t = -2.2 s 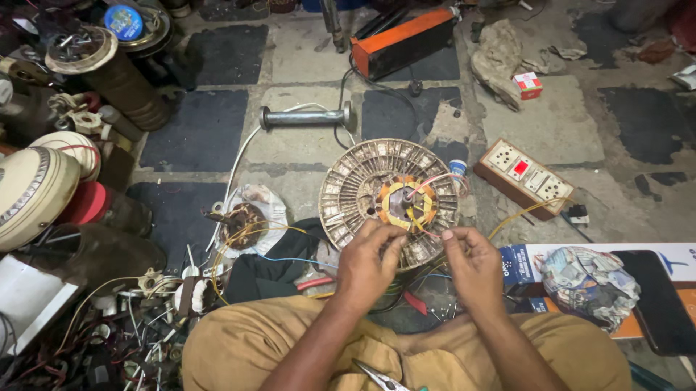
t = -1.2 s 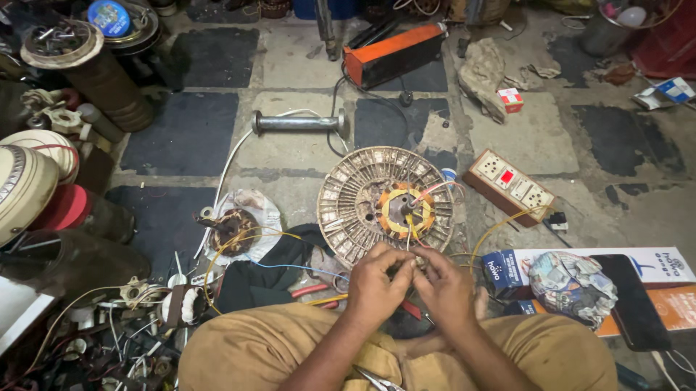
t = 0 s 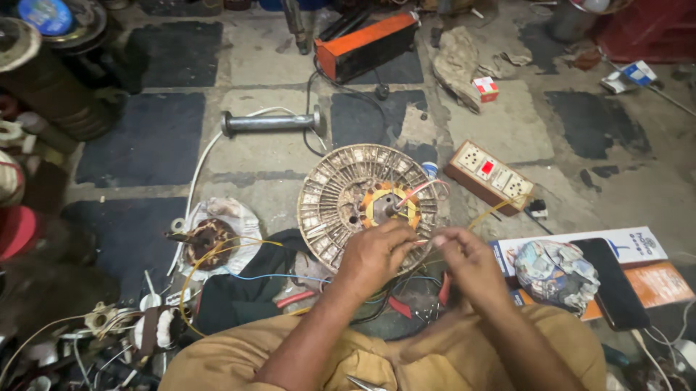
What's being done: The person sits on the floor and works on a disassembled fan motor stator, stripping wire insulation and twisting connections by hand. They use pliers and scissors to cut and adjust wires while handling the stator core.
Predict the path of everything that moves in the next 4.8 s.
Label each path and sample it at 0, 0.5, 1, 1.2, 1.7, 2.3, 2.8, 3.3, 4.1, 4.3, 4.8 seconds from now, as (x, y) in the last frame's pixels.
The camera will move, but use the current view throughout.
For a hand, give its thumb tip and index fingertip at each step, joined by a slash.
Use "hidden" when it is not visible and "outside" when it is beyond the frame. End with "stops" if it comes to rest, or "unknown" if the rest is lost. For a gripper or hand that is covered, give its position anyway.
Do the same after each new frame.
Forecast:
right hand: (443, 247)/(437, 244) (438, 244)/(432, 243) (428, 242)/(425, 247) (441, 247)/(432, 234) (436, 248)/(432, 237) (434, 246)/(429, 237) (433, 247)/(429, 234) (433, 248)/(428, 235) (427, 245)/(425, 225) (425, 244)/(427, 229) (424, 246)/(424, 239)

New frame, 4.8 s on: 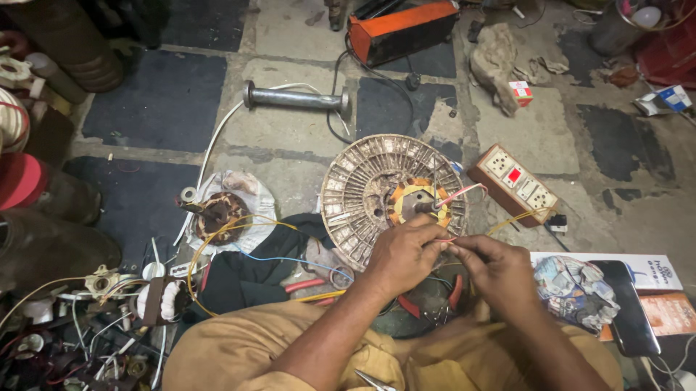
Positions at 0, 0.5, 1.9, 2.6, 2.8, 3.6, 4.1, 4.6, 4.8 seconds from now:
left hand: (443, 245)/(444, 239) (439, 244)/(441, 240) (424, 242)/(430, 237) (442, 248)/(441, 230) (439, 244)/(436, 236) (420, 243)/(408, 220) (404, 285)/(403, 269) (420, 258)/(426, 248) (434, 262)/(446, 245)
right hand: (457, 250)/(456, 242) (453, 249)/(451, 243) (443, 243)/(441, 239) (459, 239)/(457, 239) (463, 234)/(463, 233) (476, 244)/(474, 247) (412, 307)/(413, 294) (469, 261)/(463, 253) (473, 260)/(465, 252)

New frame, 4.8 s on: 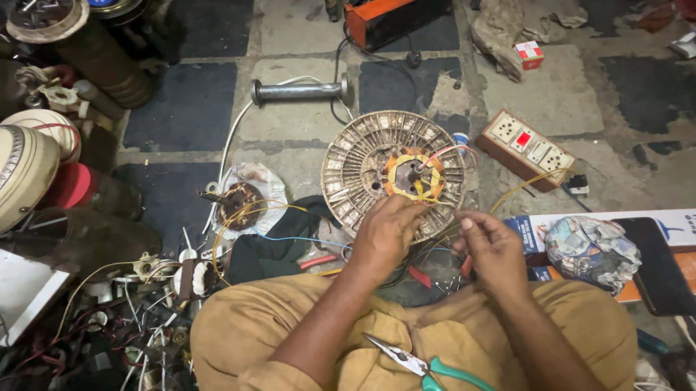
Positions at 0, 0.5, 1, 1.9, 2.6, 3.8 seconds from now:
left hand: (419, 224)/(428, 206) (432, 214)/(447, 193) (434, 212)/(439, 192) (431, 212)/(435, 204) (429, 214)/(434, 206) (421, 215)/(434, 203)
right hand: (465, 223)/(458, 217) (473, 227)/(464, 224) (444, 214)/(454, 202) (451, 222)/(450, 216) (466, 226)/(461, 218) (457, 224)/(457, 213)

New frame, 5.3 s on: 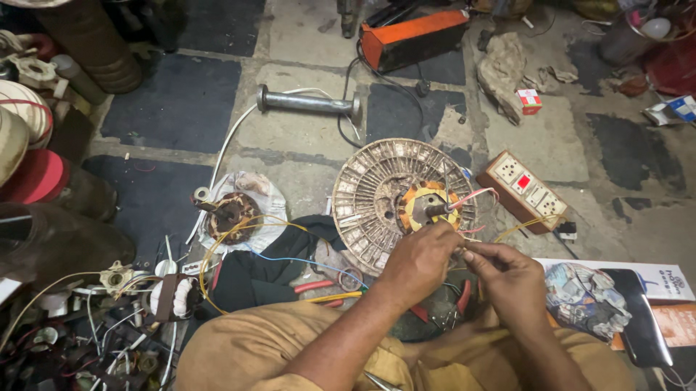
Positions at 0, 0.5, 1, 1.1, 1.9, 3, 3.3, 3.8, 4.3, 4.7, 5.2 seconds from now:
fan motor stator with copper coils and lead wires: (427, 209) (431, 211) (427, 210) (429, 209) (429, 209) (428, 208) (431, 210) (432, 211) (432, 212) (436, 214) (438, 221)
left hand: (449, 251)/(457, 244) (448, 250)/(454, 241) (442, 248)/(441, 244) (440, 246)/(443, 240) (440, 238)/(442, 232) (454, 256)/(459, 245) (438, 246)/(443, 239) (442, 255)/(447, 247) (439, 258)/(451, 245) (428, 249)/(444, 235) (442, 217)/(446, 199)
right hand: (471, 256)/(471, 247) (466, 255)/(468, 248) (455, 251)/(455, 243) (456, 251)/(457, 242) (461, 246)/(464, 242) (464, 254)/(464, 258) (461, 259)/(463, 262) (458, 259)/(467, 251) (471, 266)/(477, 252) (468, 240)/(465, 210) (447, 259)/(456, 236)

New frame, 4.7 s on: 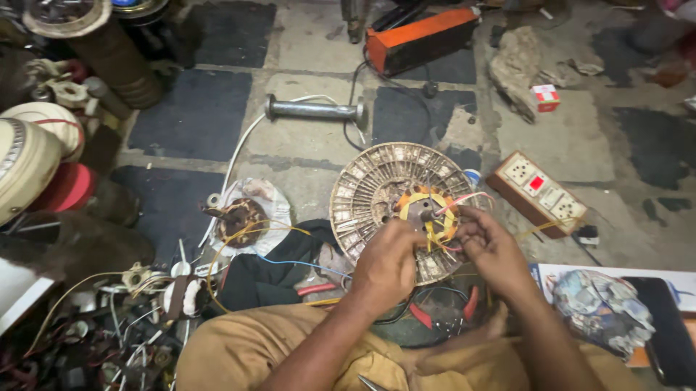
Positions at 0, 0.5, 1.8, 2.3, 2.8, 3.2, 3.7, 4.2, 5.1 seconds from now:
left hand: (411, 251)/(425, 236) (424, 219)/(427, 200) (409, 261)/(417, 243) (411, 252)/(416, 238) (427, 246)/(428, 234) (433, 244)/(432, 237) (416, 251)/(409, 216) (410, 252)/(414, 218) (409, 245)/(407, 237)
right hand: (463, 239)/(460, 209) (442, 259)/(452, 235) (445, 237)/(447, 230) (435, 236)/(437, 226) (447, 238)/(443, 236) (445, 244)/(446, 237) (450, 241)/(453, 235) (437, 262)/(442, 239) (434, 253)/(437, 246)

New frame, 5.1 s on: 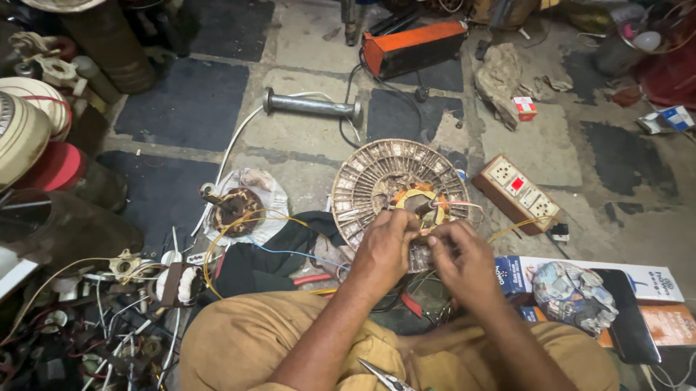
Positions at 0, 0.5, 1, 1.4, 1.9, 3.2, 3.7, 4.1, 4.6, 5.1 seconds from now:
left hand: (412, 232)/(411, 224) (412, 228)/(415, 222) (429, 228)/(431, 220) (429, 229)/(433, 220) (430, 227)/(432, 222) (422, 224)/(424, 219) (420, 226)/(421, 219) (419, 241)/(426, 235) (418, 228)/(415, 223) (428, 240)/(439, 231)
right hand: (434, 241)/(436, 236) (434, 232)/(441, 213) (444, 227)/(442, 230) (456, 230)/(447, 230) (443, 231)/(446, 222) (441, 241)/(445, 223) (446, 225)/(445, 223) (450, 225)/(446, 230) stops

